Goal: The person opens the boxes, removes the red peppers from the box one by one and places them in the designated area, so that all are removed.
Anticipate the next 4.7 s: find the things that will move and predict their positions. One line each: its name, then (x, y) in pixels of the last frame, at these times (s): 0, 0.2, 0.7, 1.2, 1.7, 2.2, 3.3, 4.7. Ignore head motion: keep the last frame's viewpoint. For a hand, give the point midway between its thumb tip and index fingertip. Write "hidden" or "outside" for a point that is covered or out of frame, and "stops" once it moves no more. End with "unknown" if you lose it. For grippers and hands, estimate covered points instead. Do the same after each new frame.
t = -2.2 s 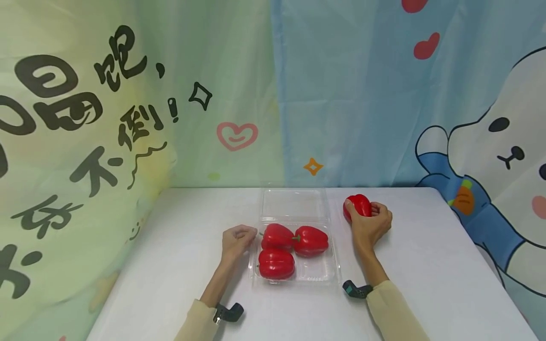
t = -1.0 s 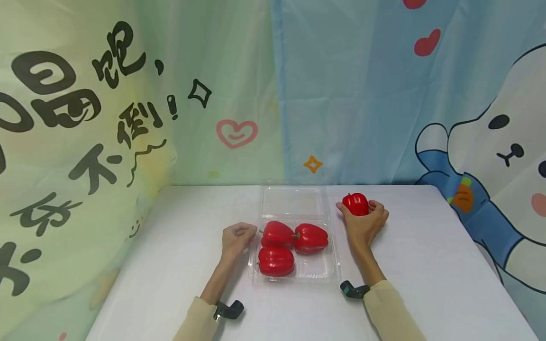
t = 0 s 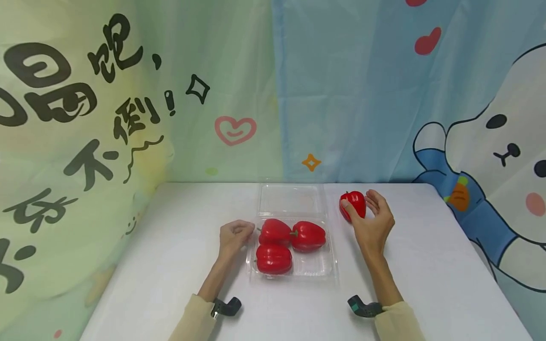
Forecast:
right hand: (363, 195) (351, 195) (328, 213) (317, 224) (314, 229) stops

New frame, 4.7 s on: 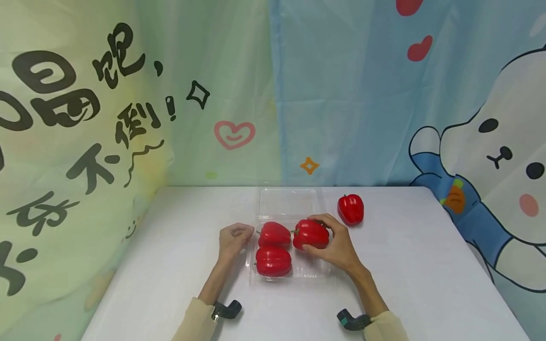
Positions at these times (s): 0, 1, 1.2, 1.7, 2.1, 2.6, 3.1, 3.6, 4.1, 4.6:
red bell pepper: (311, 234) (313, 234) (313, 233) (315, 227) (318, 226) (322, 223) (323, 223) (333, 220) (338, 218) (342, 218)
right hand: (311, 231) (313, 228) (314, 228) (318, 222) (320, 221) (325, 217) (326, 218) (336, 214) (342, 212) (345, 211)

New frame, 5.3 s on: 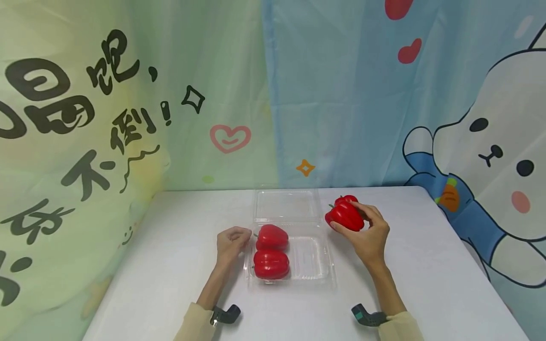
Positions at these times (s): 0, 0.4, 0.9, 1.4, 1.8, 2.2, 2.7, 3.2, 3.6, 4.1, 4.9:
red bell pepper: (345, 218) (352, 217) (358, 215) (361, 214) (363, 215) (365, 215) (369, 214) (373, 214) (375, 214) (379, 215) (382, 214)
right hand: (349, 209) (357, 208) (361, 208) (365, 206) (367, 207) (369, 206) (372, 205) (377, 206) (380, 205) (387, 204) (390, 204)

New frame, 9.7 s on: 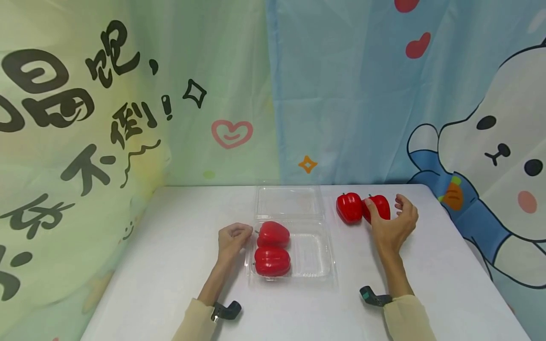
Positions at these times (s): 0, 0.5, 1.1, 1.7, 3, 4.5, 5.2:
right hand: (387, 196) (369, 197) (340, 212) (310, 231) (288, 253) (284, 258) (285, 257)

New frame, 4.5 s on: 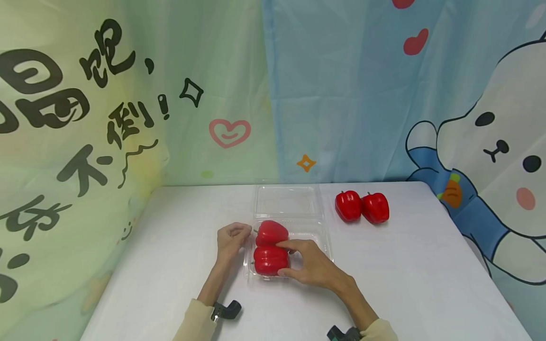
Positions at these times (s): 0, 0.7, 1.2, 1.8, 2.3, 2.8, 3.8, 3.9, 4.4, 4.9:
red bell pepper: (271, 260) (272, 260) (274, 260) (277, 258) (278, 254) (282, 250) (310, 226) (312, 225) (326, 223) (340, 224)
right hand: (283, 257) (284, 256) (285, 253) (287, 252) (289, 250) (295, 245) (323, 229) (325, 228) (338, 229) (352, 229)

